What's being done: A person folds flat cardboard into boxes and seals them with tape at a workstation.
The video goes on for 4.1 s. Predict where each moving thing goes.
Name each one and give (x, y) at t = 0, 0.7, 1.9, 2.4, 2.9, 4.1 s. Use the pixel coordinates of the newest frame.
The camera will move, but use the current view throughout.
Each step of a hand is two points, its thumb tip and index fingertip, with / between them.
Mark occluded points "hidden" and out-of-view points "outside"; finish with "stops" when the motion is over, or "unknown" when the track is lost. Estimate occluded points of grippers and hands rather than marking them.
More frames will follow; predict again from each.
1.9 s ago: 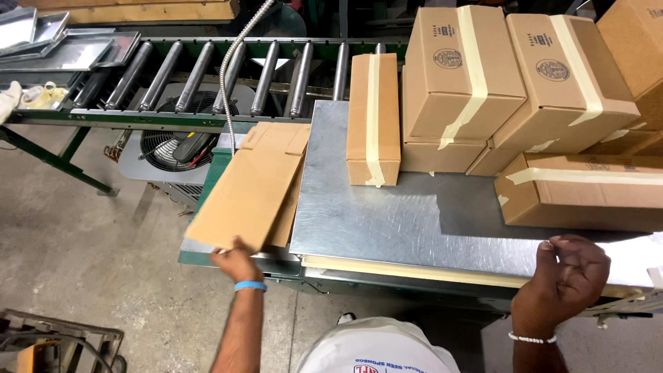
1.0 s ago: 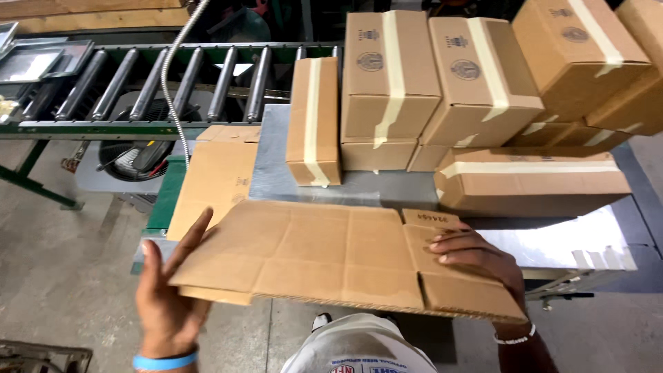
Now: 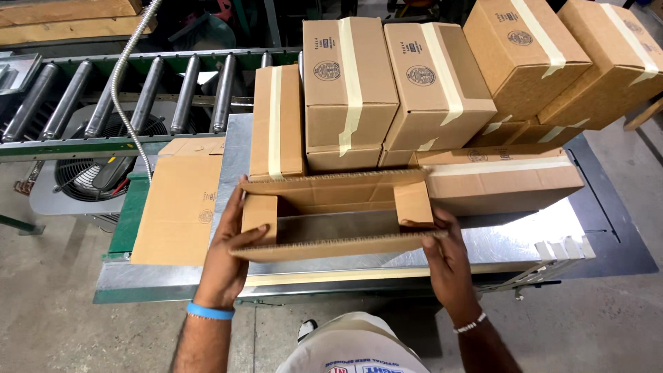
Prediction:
strip of masking tape: hidden hidden hidden hidden (539, 266) (519, 319)
left hand: (267, 231)/(245, 176) (262, 204)/(240, 168) (309, 244)/(302, 195) stops
right hand: (428, 238)/(414, 221) (398, 214)/(436, 156) (535, 239)/(538, 230) (542, 251)/(536, 243) (544, 247)/(539, 248) (550, 351)/(550, 352)

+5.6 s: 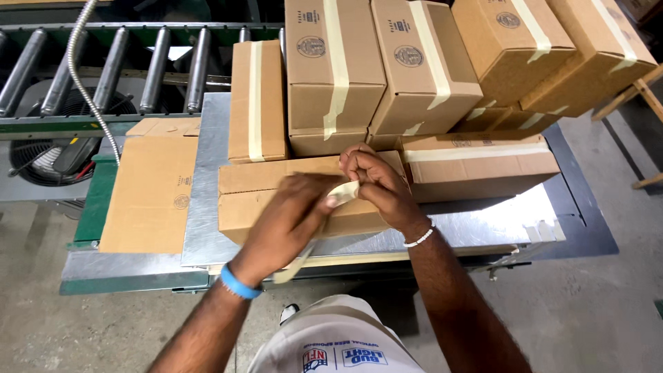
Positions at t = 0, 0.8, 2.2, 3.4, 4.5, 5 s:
long brown cardboard box: (306, 195) (313, 200) (311, 200) (311, 201) (311, 210) (310, 213)
strip of masking tape: (316, 228) (280, 189) (314, 204) (323, 204) (330, 192) (327, 199)
left hand: (339, 200)/(348, 189) (168, 230)/(175, 230) (223, 188)/(221, 185) (212, 186)/(215, 190) (239, 219)/(243, 189) (242, 220)/(244, 190)
right hand: (359, 193)/(359, 183) (362, 158)/(388, 150) (388, 150)/(400, 150) (384, 152)/(396, 149) (446, 184)/(452, 193) (438, 196)/(444, 205)

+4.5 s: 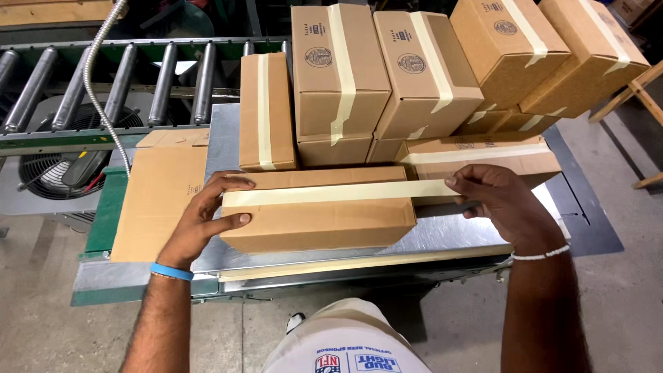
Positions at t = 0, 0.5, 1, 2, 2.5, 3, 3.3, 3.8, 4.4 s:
strip of masking tape: (337, 192) (334, 199) (330, 200) (319, 198) (323, 195) (322, 199) (323, 199) (325, 200) (326, 205)
left hand: (249, 219)/(252, 190) (252, 221)/(253, 192) (252, 221)/(255, 193) (251, 225)/(253, 190) (264, 221)/(261, 186) (262, 224)/(259, 184) (261, 226)/(258, 185) (261, 222)/(260, 187) (245, 190)/(226, 174)
right hand: (449, 180)/(455, 189) (443, 192)/(448, 201) (434, 198)/(443, 205) (405, 220)/(401, 218) (287, 237)/(282, 213) (225, 245)/(230, 198) (277, 244)/(280, 195) (398, 219)/(403, 189) (395, 227)/(431, 194)

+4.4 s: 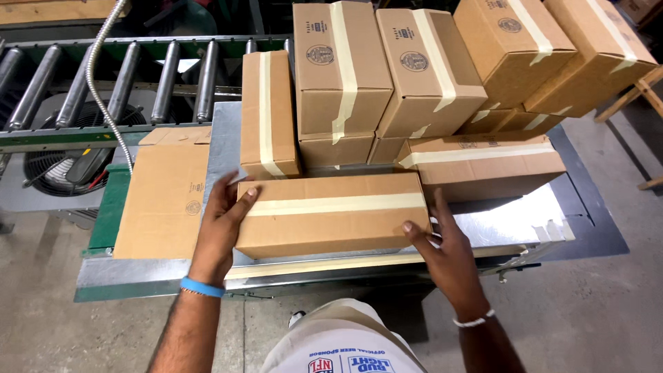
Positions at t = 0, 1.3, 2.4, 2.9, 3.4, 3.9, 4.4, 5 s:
long brown cardboard box: (334, 213) (326, 219) (321, 214) (319, 213) (316, 211) stops
strip of masking tape: hidden hidden hidden hidden hidden (540, 248) (530, 255) (501, 314)
left hand: (254, 189)/(234, 172) (268, 225)/(231, 198) (291, 251)/(281, 208) (291, 252)/(281, 206) (289, 250)/(277, 206) (289, 248)/(277, 204) (289, 250)/(276, 204) (289, 243)/(276, 201)
right hand: (404, 227)/(440, 194) (388, 222)/(422, 189) (523, 225)/(520, 223) (549, 234)/(547, 223) (540, 236)/(544, 227) (550, 232)/(546, 235) (550, 240)/(545, 236) (506, 356)/(502, 350)

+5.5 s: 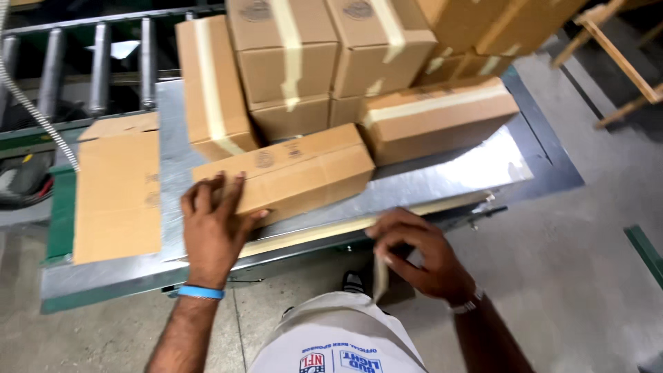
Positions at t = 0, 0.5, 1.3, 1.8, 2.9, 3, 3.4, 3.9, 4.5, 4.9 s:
strip of masking tape: (380, 271) (289, 206) (282, 157) (256, 159) (265, 154) (265, 152) (265, 148) stops
left hand: (266, 214)/(242, 176) (273, 211)/(244, 173) (256, 207)/(250, 194) (165, 220)/(164, 215) (196, 182)/(197, 183) (195, 182)/(197, 183) (201, 182)/(198, 185) (203, 184)/(201, 190) (200, 185)/(203, 191) (187, 194)/(206, 197)
right hand: (380, 252)/(376, 254) (291, 149)/(298, 137) (308, 125)/(322, 104) (312, 131)/(344, 106) (335, 125)/(343, 107) (336, 125)/(343, 107) (334, 127)/(342, 108) stops

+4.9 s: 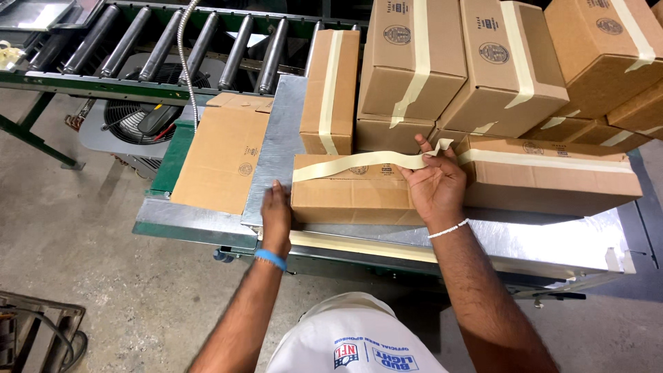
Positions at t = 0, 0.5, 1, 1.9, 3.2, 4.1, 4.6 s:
long brown cardboard box: (363, 190) (364, 191) (366, 191) (372, 193) (372, 200) stops
strip of masking tape: (363, 159) (364, 161) (369, 160) (395, 178) (387, 191) (370, 188) (374, 187)
left hand: (279, 179)/(290, 187) (281, 177)/(279, 184) (316, 190)/(307, 162) (314, 196)/(310, 170) (313, 196)/(311, 172) (309, 196)/(307, 168) (310, 192)/(290, 174)
right hand: (427, 162)/(443, 147) (428, 162)/(443, 149) (427, 161)/(444, 147) (501, 169)/(512, 172) (491, 199)/(498, 206) (446, 218)/(444, 218) (315, 209)/(324, 178)

